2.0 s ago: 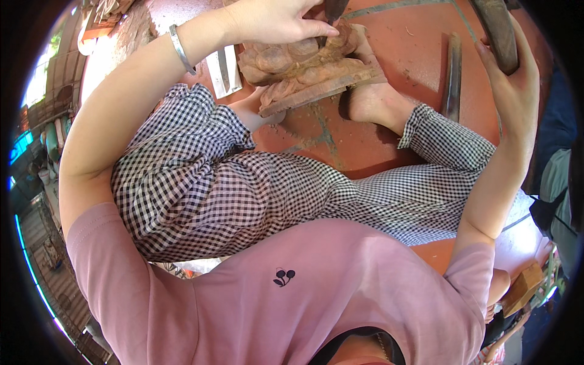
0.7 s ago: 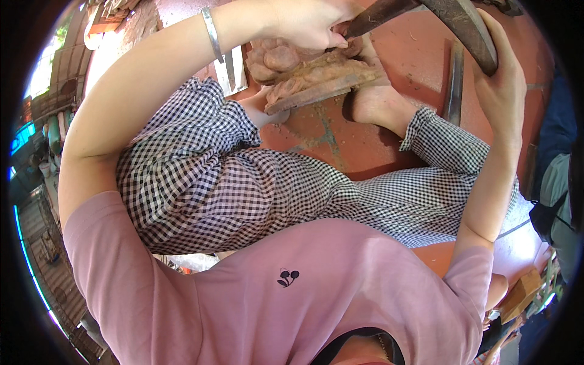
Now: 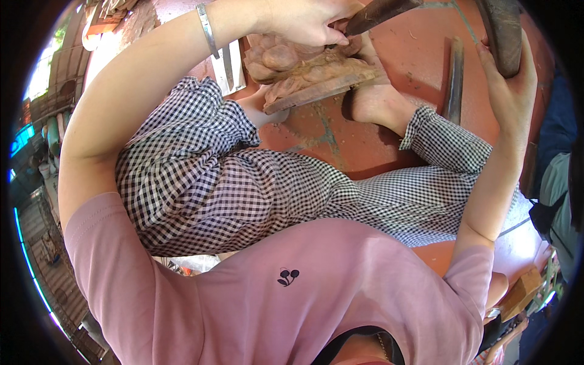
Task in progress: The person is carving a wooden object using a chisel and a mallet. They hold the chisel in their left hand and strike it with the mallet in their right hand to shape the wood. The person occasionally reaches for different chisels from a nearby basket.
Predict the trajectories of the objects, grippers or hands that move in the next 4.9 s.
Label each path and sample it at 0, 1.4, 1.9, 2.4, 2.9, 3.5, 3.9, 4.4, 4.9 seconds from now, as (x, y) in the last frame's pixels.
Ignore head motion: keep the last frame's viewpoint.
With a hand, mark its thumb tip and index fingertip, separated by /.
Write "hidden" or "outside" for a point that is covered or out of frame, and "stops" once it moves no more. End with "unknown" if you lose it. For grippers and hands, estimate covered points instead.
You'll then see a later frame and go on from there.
wooden-handled chisel: (367, 18) (362, 32) (354, 19) (367, 25) (367, 25) (367, 21) (362, 17) (369, 22) (367, 27)
long wooden block mallet: (502, 29) (461, 26) (493, 26) (499, 28) (465, 23) (472, 24) (471, 24) (480, 31) (501, 31)
left hand: (347, 38)/(347, 31) (341, 48)/(342, 33) (344, 39)/(339, 28) (349, 46)/(356, 31) (348, 47)/(359, 34) (350, 44)/(354, 32) (360, 47)/(367, 32) (351, 45)/(357, 33) (345, 48)/(340, 33)
right hand: (485, 43)/(495, 24) (473, 52)/(475, 12) (479, 46)/(488, 23) (483, 51)/(489, 28) (484, 48)/(490, 21) (491, 54)/(496, 21) (474, 45)/(480, 17) (477, 49)/(481, 21) (481, 53)/(490, 26)

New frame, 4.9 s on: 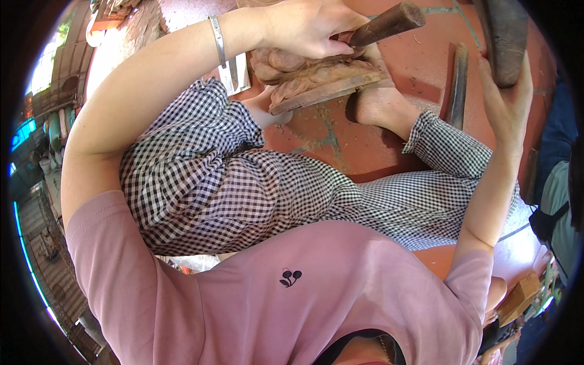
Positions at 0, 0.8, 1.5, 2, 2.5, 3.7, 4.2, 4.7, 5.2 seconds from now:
wooden-handled chisel: (372, 31) outside outside (241, 21) (226, 44) (244, 32) (270, 21) (281, 16) (303, 11)
long wooden block mallet: (505, 36) (469, 13) (444, 7) outside (134, 26) hidden hidden hidden hidden
left hand: (350, 51)/(346, 37) (302, 14)/(294, 2) (302, 27)/(299, 24) (275, 42)/(270, 34) (280, 52)/(269, 49) (292, 52)/(276, 48) (294, 48)/(280, 43) (296, 47)/(288, 38) (305, 47)/(308, 32)
right hand: (485, 59)/(494, 32) (464, 53)/(467, 28) (446, 54)/(447, 26) (432, 10)/outside (350, 79)/(337, 46) (342, 109)/(329, 89) (342, 103)/(327, 80) unknown

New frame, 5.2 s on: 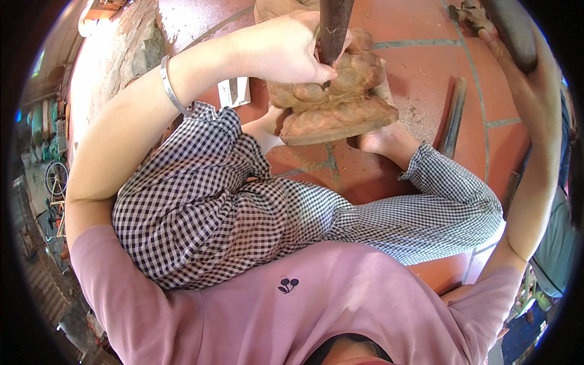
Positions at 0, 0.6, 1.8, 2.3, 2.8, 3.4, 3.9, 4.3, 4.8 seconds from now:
wooden-handled chisel: (333, 33) (339, 38) (344, 37) (350, 39) (348, 37) (355, 40) (319, 65) (313, 53) (287, 25)
long wooden block mallet: (515, 31) (524, 52) (514, 61) (502, 64) (517, 65) (503, 69) (465, 68) (447, 79) (453, 82)
left hand: (330, 73)/(333, 56) (332, 78)/(326, 63) (338, 78)/(338, 59) (345, 73)/(341, 55) (336, 75)/(330, 60) (339, 78)/(335, 62) (321, 92)/(316, 79) (318, 83)/(312, 73) (315, 55)/(314, 55)
right hand: (496, 53)/(498, 18) (503, 62)/(511, 43) (491, 79)/(503, 51) (491, 74)/(505, 55) (492, 77)/(505, 51) (481, 98)/(498, 58) (462, 115)/(500, 75) (458, 115)/(477, 79) (466, 116)/(478, 83)

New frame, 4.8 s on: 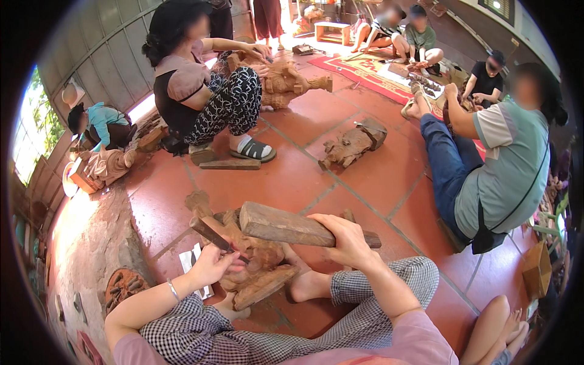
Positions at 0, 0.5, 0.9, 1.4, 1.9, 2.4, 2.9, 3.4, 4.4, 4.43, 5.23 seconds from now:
wooden-handled chisel: (217, 240) (222, 240) (222, 239) (222, 239) (225, 241) (227, 242) (225, 242) (225, 243) (228, 241) (228, 241) (231, 244)
long wooden block mallet: (301, 230) (303, 222) (303, 213) (303, 211) (300, 213) stops
right hand: (324, 239)/(313, 218) (312, 246)/(319, 225) (311, 244)/(323, 224) (312, 245)/(320, 219) unknown

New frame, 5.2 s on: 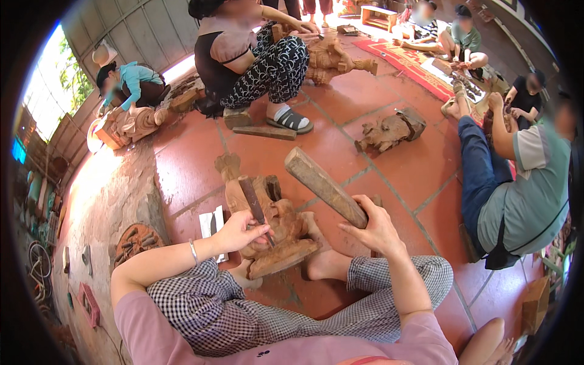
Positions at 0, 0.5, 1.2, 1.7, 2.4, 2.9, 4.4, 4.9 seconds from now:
wooden-handled chisel: (256, 210) (255, 205) (254, 210) (263, 215) (267, 211) (277, 215) (287, 225) (286, 225)
long wooden block mallet: (330, 192) (341, 178) (364, 197) (355, 197) (373, 190) (339, 201) (343, 202) (329, 205)
left hand: (267, 225)/(268, 228) (269, 223)/(267, 220) (263, 233)/(262, 226) (268, 237)/(267, 229) (271, 234)/(268, 225) (273, 236)/(270, 229) stops
right hand: (341, 226)/(350, 201) (348, 220)/(358, 196) (350, 214)/(360, 195) (336, 202)/(342, 178) (355, 208)/(364, 189) (356, 214)/(354, 188) stops

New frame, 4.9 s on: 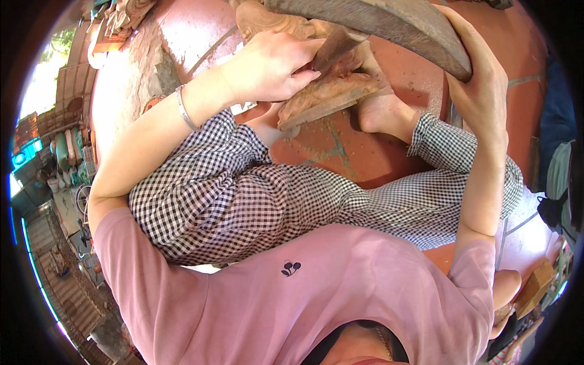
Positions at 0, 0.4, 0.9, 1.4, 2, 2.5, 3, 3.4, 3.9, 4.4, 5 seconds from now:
wooden-handled chisel: (330, 51) (333, 53) (286, 27) (307, 34) (307, 33) (313, 38) (323, 46) (301, 42) (279, 7) (259, 23) (275, 19)
long wooden block mallet: (406, 26) (478, 37) (466, 36) (473, 38) (450, 34) (429, 29) (459, 39) (480, 35) (457, 31) (449, 26) hidden
left hand: (313, 73)/(310, 61) (315, 76)/(312, 63) (302, 60)/(301, 49) (308, 67)/(305, 56) (309, 64)/(304, 52) (307, 68)/(305, 57) (311, 73)/(308, 60) (308, 70)/(303, 60) (312, 30)/(309, 27) (300, 44)/(296, 39) (311, 47)/(306, 42)
right hand: (443, 54)/(449, 13) (449, 57)/(453, 27) (439, 49)/(451, 31) (443, 52)/(453, 30) (458, 57)/(462, 11) (445, 55)/(449, 8) (442, 54)/(451, 1) (446, 47)/(456, 34) (436, 40)/(444, 22) (429, 31)/(439, 11) (388, 5)/outside

